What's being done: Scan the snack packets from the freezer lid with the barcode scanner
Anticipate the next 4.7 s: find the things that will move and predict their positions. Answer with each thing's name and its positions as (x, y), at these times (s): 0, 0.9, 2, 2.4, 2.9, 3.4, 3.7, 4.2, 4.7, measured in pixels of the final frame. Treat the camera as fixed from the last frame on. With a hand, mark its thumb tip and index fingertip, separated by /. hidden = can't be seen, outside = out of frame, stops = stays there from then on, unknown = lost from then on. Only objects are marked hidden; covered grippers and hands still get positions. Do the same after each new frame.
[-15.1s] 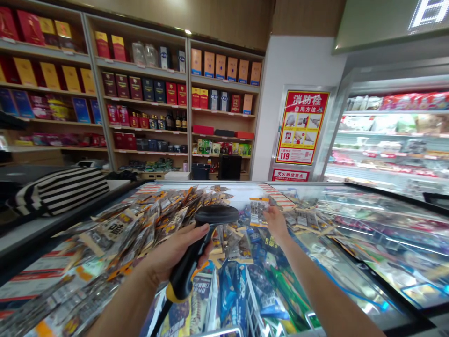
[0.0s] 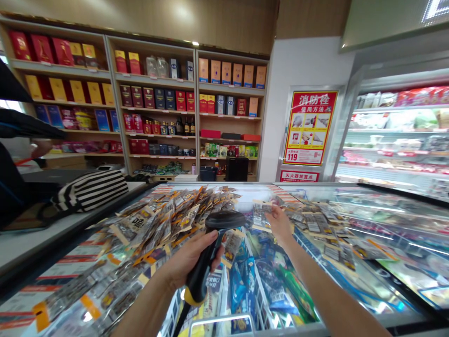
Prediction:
black and yellow barcode scanner: (210, 250) (196, 239) (202, 249) (205, 251) (190, 242) (182, 239) (186, 241) (196, 247) (199, 248)
clear and orange snack packet: (263, 216) (340, 222) hidden hidden hidden hidden hidden hidden hidden
clear and orange snack packet: (232, 246) (232, 246) (264, 217) (262, 218) (307, 209) hidden hidden hidden hidden
clear and orange snack packet: hidden hidden hidden hidden (225, 222) (224, 221) (234, 224) (255, 224) (245, 226)
left hand: (217, 233)/(225, 242) (203, 221)/(206, 235) (213, 231)/(212, 245) (213, 233)/(216, 247) (203, 223)/(202, 238) (195, 220)/(194, 233) (200, 223)/(199, 237) (208, 229)/(208, 245) (209, 230)/(211, 251)
right hand: (266, 214)/(265, 209) (343, 218)/(350, 210) (267, 216)/(268, 211) (265, 217)/(266, 210) (312, 207)/(318, 200) (230, 221)/(236, 229) (248, 212)/(246, 215) (262, 208)/(262, 211) (253, 229)/(250, 216)

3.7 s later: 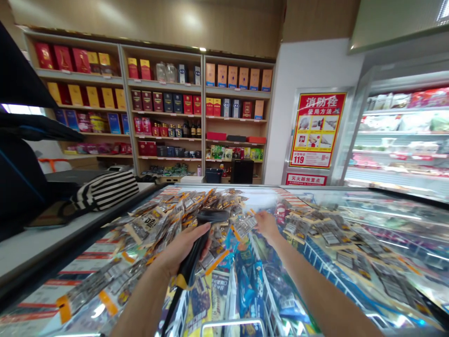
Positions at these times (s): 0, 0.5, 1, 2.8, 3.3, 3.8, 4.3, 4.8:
black and yellow barcode scanner: (199, 242) (208, 248) (211, 249) (200, 241) (193, 234) (198, 237) (206, 245) (207, 247)
clear and orange snack packet: (244, 227) (266, 227) (256, 229) hidden hidden hidden hidden hidden
clear and orange snack packet: hidden hidden hidden hidden (234, 210) (243, 211) (252, 212) (253, 212)
left hand: (211, 225)/(210, 239) (219, 231)/(220, 247) (221, 232)/(222, 253) (208, 223)/(209, 234) (202, 219)/(205, 226) (206, 221)/(210, 230) (213, 227)/(218, 241) (213, 227)/(221, 237)
right hand: (256, 215)/(254, 218) (271, 212)/(270, 214) (261, 232)/(257, 219) unknown

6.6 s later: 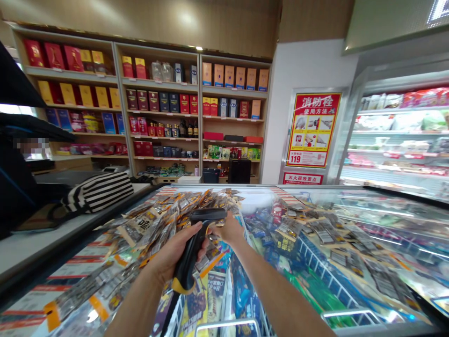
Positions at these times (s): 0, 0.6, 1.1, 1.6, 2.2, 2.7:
black and yellow barcode scanner: (195, 243) (195, 243) (201, 250) (202, 250) (199, 249) (199, 247)
clear and orange snack packet: (217, 229) (225, 228) (260, 213) stops
left hand: (202, 225)/(211, 231) (202, 224)/(209, 233) (208, 232)/(217, 242) (210, 233)/(217, 244) (207, 231)/(216, 240) (206, 228)/(213, 240)
right hand: (215, 229)/(226, 219) (235, 224)/(235, 219) (269, 217)/(268, 212) (269, 219)/(264, 216) stops

